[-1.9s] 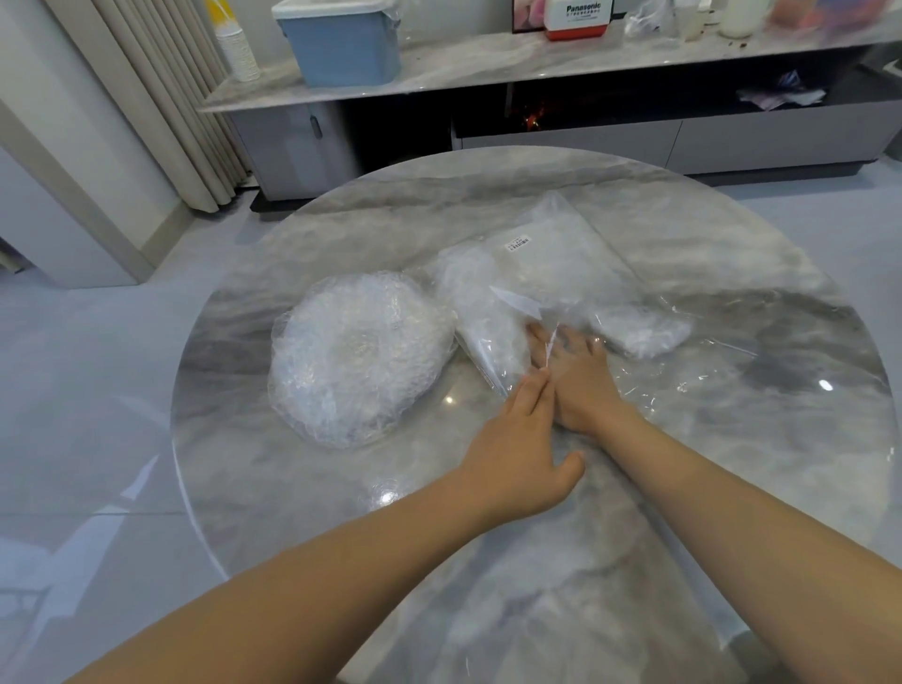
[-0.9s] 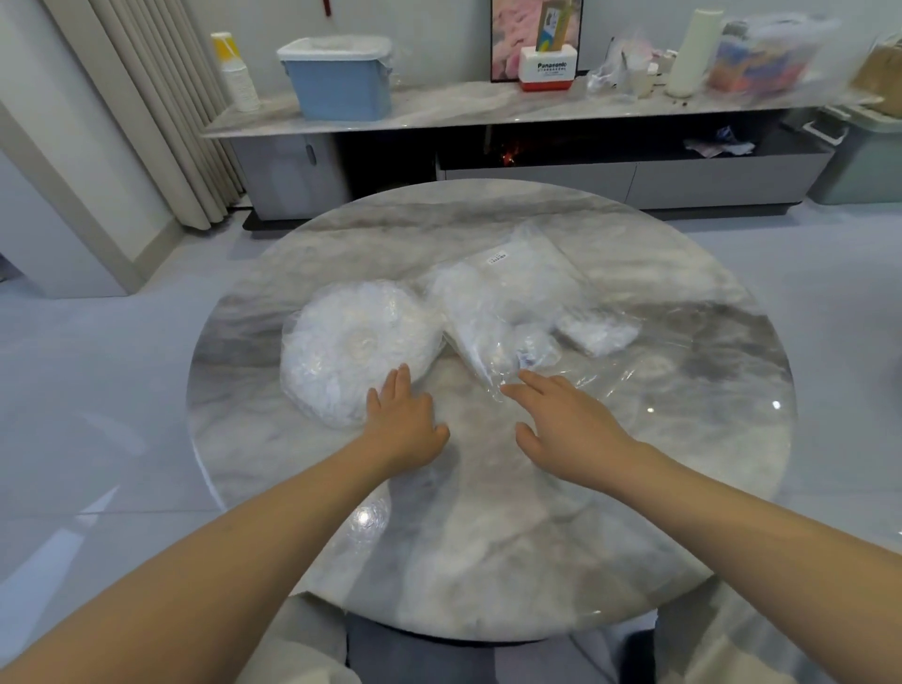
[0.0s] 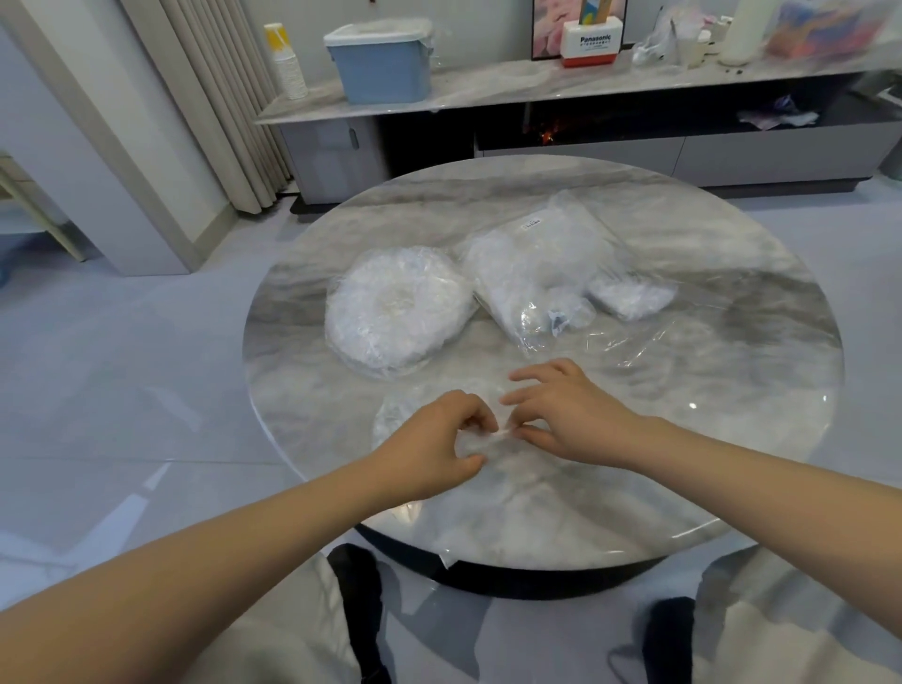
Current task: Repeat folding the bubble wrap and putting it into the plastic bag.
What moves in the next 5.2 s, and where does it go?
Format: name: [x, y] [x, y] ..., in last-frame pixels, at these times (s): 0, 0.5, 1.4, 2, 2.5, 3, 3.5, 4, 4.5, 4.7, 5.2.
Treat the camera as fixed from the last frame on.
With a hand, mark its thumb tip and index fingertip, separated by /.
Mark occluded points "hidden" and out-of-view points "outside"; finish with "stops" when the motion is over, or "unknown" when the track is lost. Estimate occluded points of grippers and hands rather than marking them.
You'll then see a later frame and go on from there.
clear plastic wrap piece: [448, 430] [488, 447] [492, 441] [486, 423] [486, 420] [486, 424] [485, 456] [494, 459] stops
left hand: [487, 451]/[496, 423] [442, 436]/[444, 455] [433, 408]/[414, 398] [517, 507]/[514, 421] [509, 484]/[517, 421] [486, 432]/[481, 472] [461, 420]/[446, 455] [489, 480]/[480, 434] [481, 490]/[493, 427] [478, 473]/[493, 432] [469, 440]/[452, 469]
right hand: [505, 425]/[498, 418] [543, 429]/[548, 448] [555, 435]/[565, 435] [545, 460]/[537, 440] [525, 469]/[528, 458] [513, 415]/[523, 462] [508, 456]/[536, 473] [502, 449]/[535, 469] [499, 441]/[521, 439] [478, 484]/[474, 438] [496, 451]/[524, 455]

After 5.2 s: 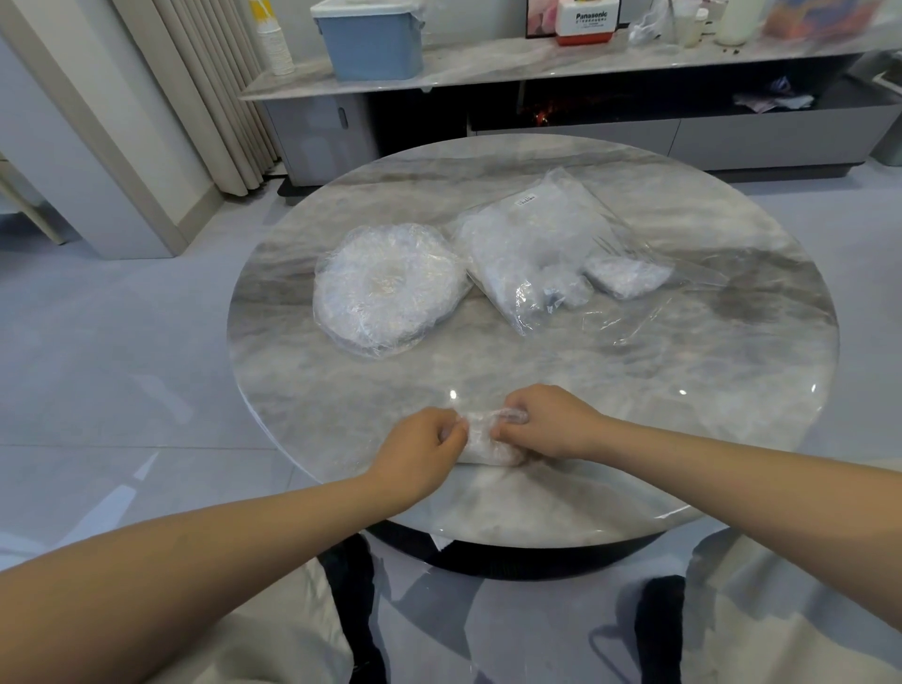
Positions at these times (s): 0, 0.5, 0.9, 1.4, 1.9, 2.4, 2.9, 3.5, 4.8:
clear plastic wrap piece: [486, 436] [497, 424] [485, 429] [469, 435] [499, 394] [603, 297] [584, 274] [564, 253] hidden
clear plastic bag with label: [550, 252] [550, 252] [550, 252] [550, 252] [550, 252] [552, 226] [554, 228] [546, 233] [540, 244]
left hand: [462, 417]/[445, 446] [478, 493]/[475, 428] [486, 497]/[483, 420] [465, 440]/[471, 423] [491, 387]/[484, 384] [551, 296]/[564, 290] [585, 316]/[554, 263] [572, 313]/[547, 269] [407, 333]/[409, 323]
right hand: [489, 428]/[519, 431] [490, 413]/[496, 379] [484, 432]/[469, 391] [475, 434]/[468, 394] [498, 399]/[501, 384] [621, 296]/[619, 279] [587, 274]/[592, 255] [538, 253]/[553, 251] [485, 360]/[478, 347]

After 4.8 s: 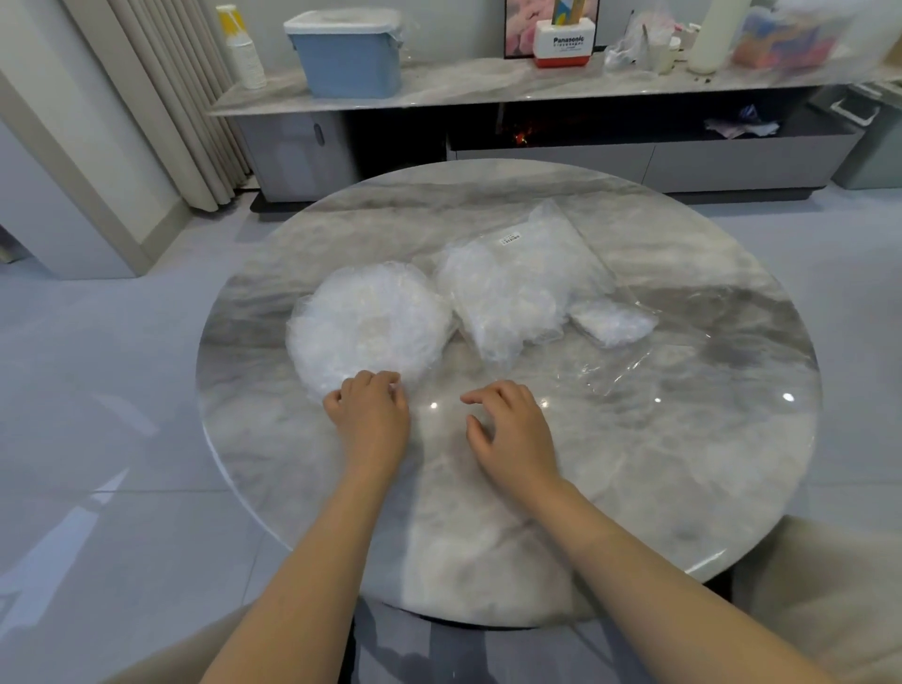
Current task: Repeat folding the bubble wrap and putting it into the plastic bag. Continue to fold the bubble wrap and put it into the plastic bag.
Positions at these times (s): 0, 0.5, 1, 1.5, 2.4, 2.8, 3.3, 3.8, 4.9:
clear plastic wrap piece: [366, 346] [429, 434] [453, 497] [482, 500] [493, 482] [486, 491] [477, 504] [482, 513] [506, 513]
left hand: [390, 384]/[391, 371] [438, 441]/[439, 441] [441, 571]/[455, 509] [403, 490]/[407, 511] [527, 550]/[528, 462] [507, 547]/[524, 516] [449, 496]/[437, 548] [446, 474]/[444, 518] [491, 529]/[514, 507]
right hand: [473, 416]/[465, 401] [468, 467]/[451, 420] [524, 505]/[513, 509] [548, 471]/[572, 507] [553, 508]/[563, 492] [545, 516]/[513, 500] [514, 533]/[533, 538] [510, 500]/[537, 543] [510, 520]/[507, 497]

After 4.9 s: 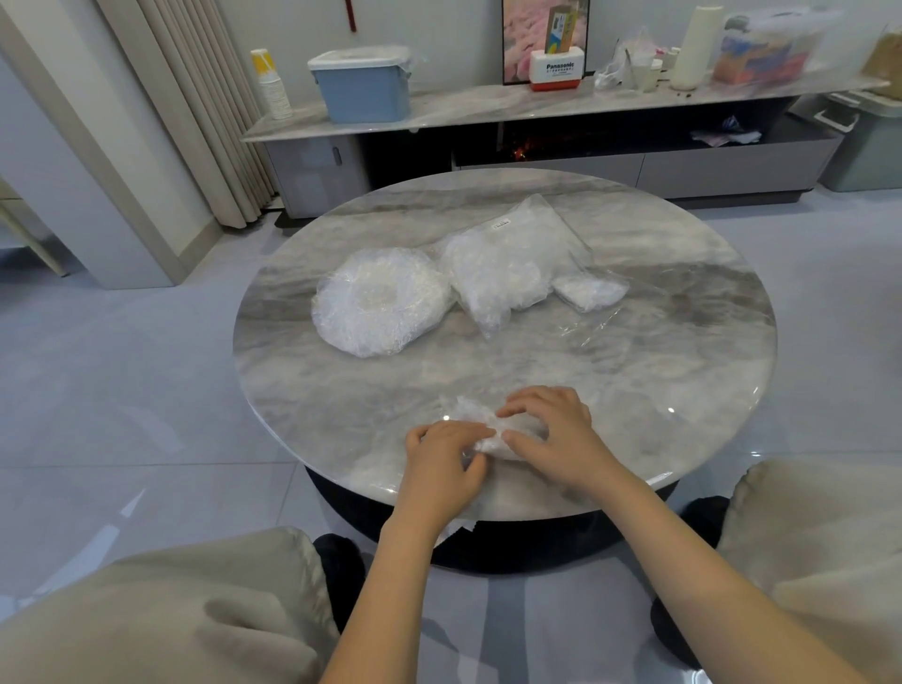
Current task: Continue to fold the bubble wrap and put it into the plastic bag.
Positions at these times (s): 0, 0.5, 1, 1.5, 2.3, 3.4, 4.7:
clear plastic wrap piece: [493, 429] [491, 425] [489, 432] [495, 407] [574, 302] [526, 277] hidden
clear plastic bag with label: [516, 262] [516, 262] [516, 262] [516, 262] [517, 244] [513, 247] [518, 262]
left hand: [481, 444]/[501, 427] [471, 417]/[467, 407] [475, 423]/[457, 406] [486, 397]/[479, 401] [502, 297]/[508, 301] [521, 320]/[510, 295] [433, 341]/[420, 319]
right hand: [496, 431]/[494, 415] [496, 421]/[525, 450] [499, 427]/[517, 401] [493, 397]/[495, 377] [583, 294]/[601, 296] [508, 277]/[529, 275] [501, 348]/[501, 335]

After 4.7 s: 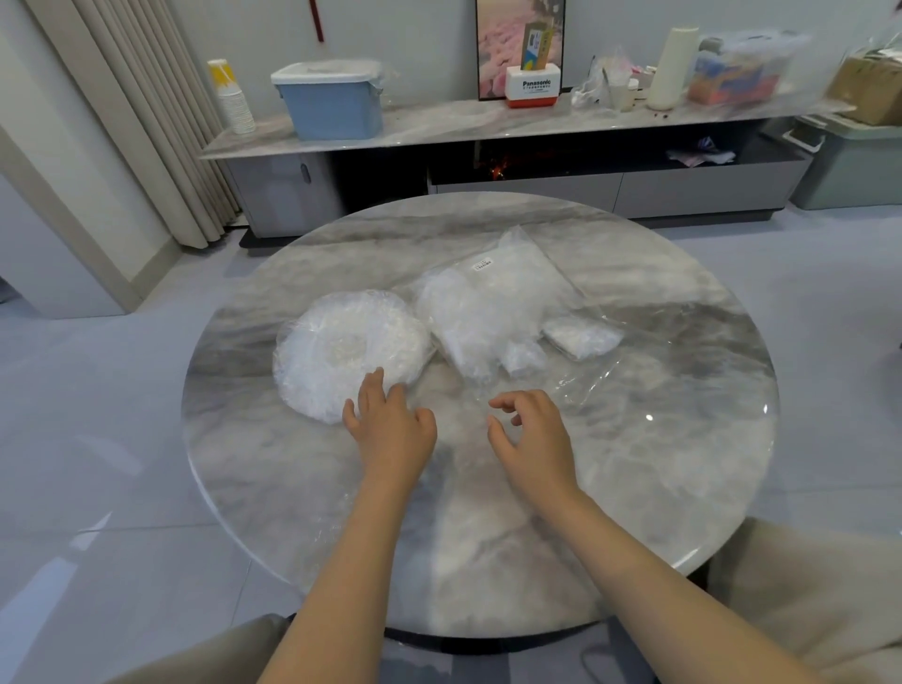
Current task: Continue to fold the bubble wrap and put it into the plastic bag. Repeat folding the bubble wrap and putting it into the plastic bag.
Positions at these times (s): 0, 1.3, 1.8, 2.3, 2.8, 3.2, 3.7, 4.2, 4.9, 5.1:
clear plastic wrap piece: [352, 360] [468, 507] [468, 505] [467, 497] [484, 507] [476, 518] [486, 523] [486, 525] [501, 544] [497, 534]
left hand: [412, 406]/[397, 378] [423, 522]/[412, 561] [407, 502]/[393, 493] [493, 546]/[493, 480] [499, 535]/[505, 523] [446, 501]/[434, 560] [452, 504]/[429, 469] [492, 555]/[481, 482] [482, 552]/[485, 530] [475, 526]/[482, 525]
right hand: [490, 418]/[489, 402] [519, 500]/[539, 530] [516, 488]/[528, 457] [518, 529]/[507, 496] [545, 532]/[505, 515] [499, 526]/[515, 537] [512, 525]/[531, 558] [503, 538]/[483, 508] [492, 582]/[482, 517] [506, 534]/[519, 545]

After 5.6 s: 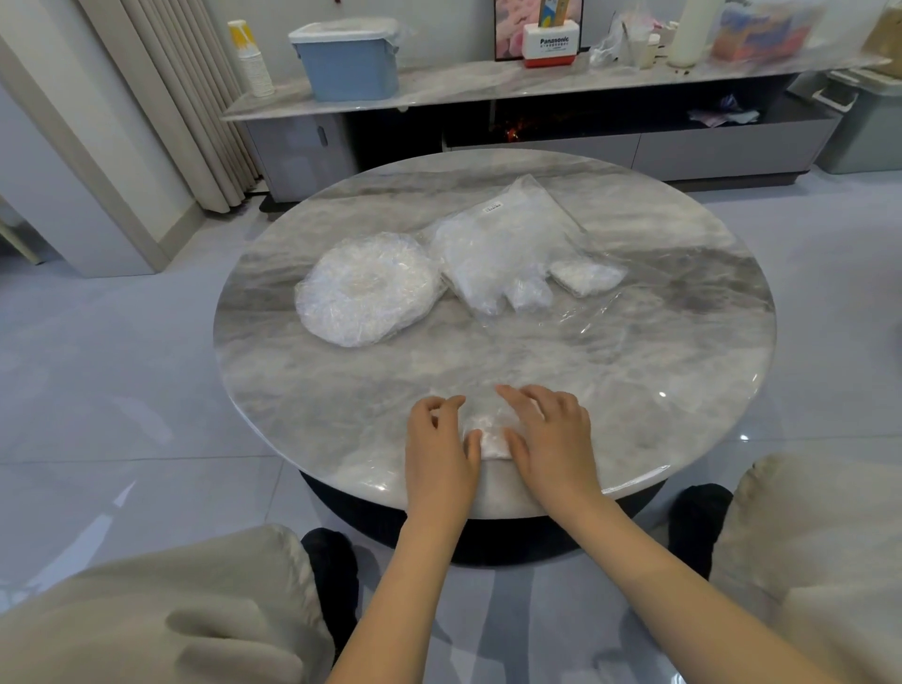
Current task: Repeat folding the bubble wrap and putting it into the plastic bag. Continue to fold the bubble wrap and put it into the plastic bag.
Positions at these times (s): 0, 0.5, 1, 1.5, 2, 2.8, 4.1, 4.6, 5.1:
clear plastic wrap piece: [489, 433] [491, 437] [498, 400] [550, 299] [538, 293] [541, 264] hidden hidden hidden
clear plastic wrap piece: hidden hidden hidden hidden hidden hidden [420, 310] [434, 420] [471, 433]
clear plastic bag with label: [510, 248] [510, 248] [510, 248] [514, 230] [514, 230] [503, 236] [506, 244] stops
left hand: [473, 428]/[464, 394] [476, 433]/[479, 418] [492, 394]/[486, 391] [506, 291]/[506, 282] [524, 299]/[507, 263] [520, 319]/[513, 291] [446, 328]/[449, 315] [473, 462]/[492, 441] [467, 475]/[471, 452]
right hand: [511, 432]/[501, 388] [505, 439]/[503, 424] [503, 400]/[499, 381] [558, 294]/[570, 281] [554, 291]/[545, 274] [532, 266]/[534, 252] [486, 353]/[490, 298] [511, 452]/[491, 387] [527, 444]/[525, 446]

